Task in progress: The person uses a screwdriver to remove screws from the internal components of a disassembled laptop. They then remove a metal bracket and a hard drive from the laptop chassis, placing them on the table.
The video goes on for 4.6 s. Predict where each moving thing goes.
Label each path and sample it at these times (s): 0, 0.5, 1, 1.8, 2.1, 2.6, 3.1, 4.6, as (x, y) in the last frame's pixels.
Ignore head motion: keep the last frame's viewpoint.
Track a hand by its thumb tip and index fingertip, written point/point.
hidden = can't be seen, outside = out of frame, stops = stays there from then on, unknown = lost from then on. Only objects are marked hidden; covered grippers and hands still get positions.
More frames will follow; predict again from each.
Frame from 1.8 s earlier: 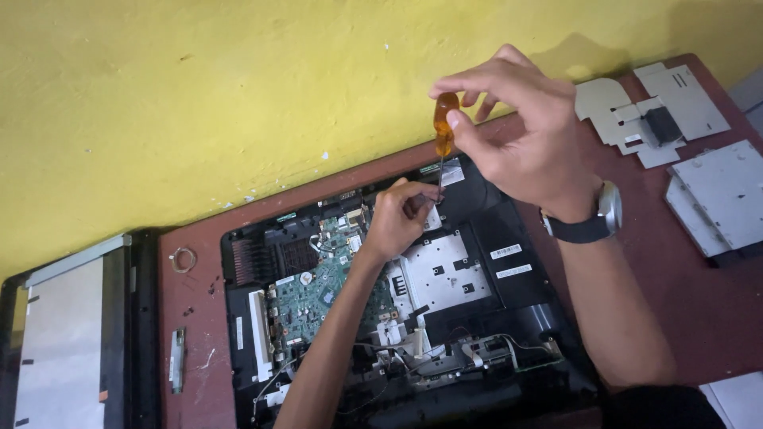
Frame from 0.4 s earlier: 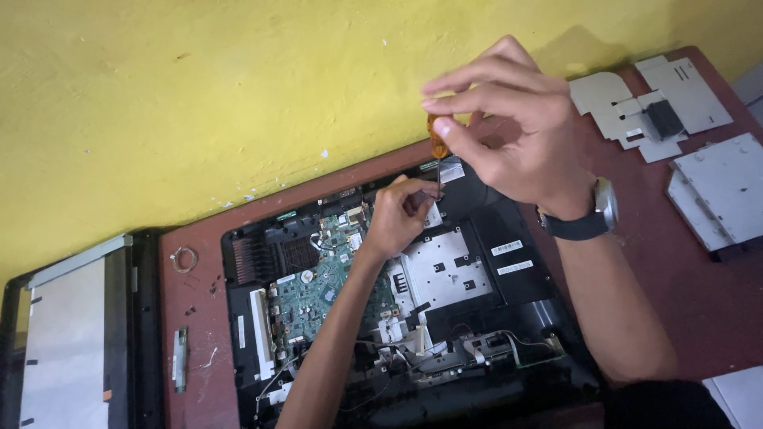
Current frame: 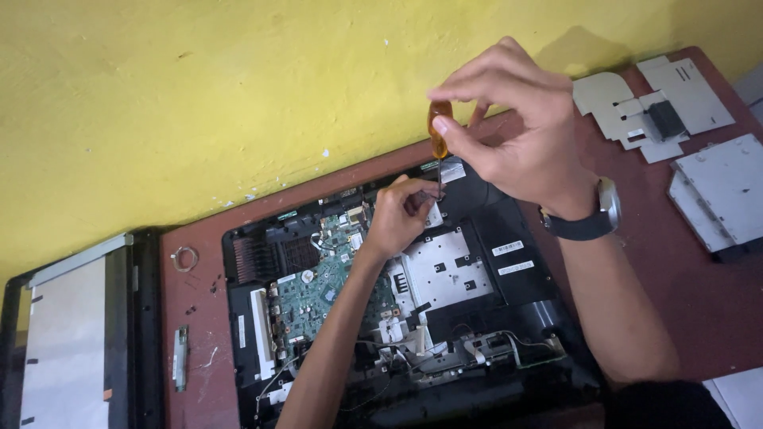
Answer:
right hand: (433, 110)/(433, 103) (427, 113)/(430, 115) (428, 115)/(429, 116) (428, 111)/(442, 121) (435, 111)/(428, 113) stops

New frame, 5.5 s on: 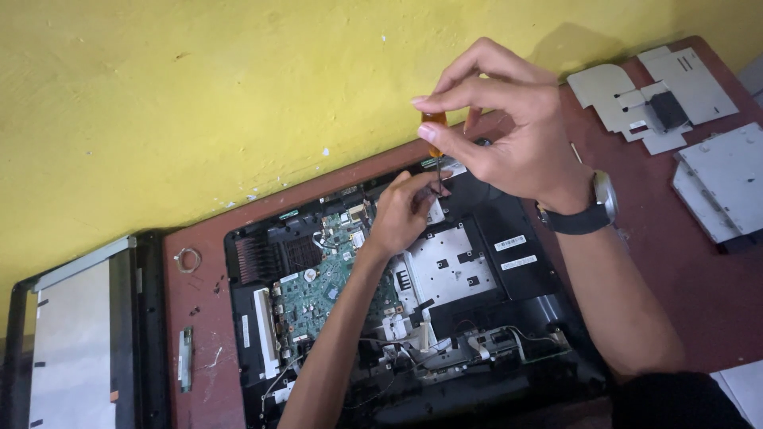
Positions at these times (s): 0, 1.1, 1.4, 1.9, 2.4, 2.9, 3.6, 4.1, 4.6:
right hand: (418, 125)/(419, 110) (433, 118)/(432, 113) (434, 114)/(432, 108) (436, 117)/(435, 110) (439, 120)/(435, 111) (434, 125)/(432, 118) (436, 119)/(434, 111) (432, 122)/(432, 111) (426, 123)/(434, 118)

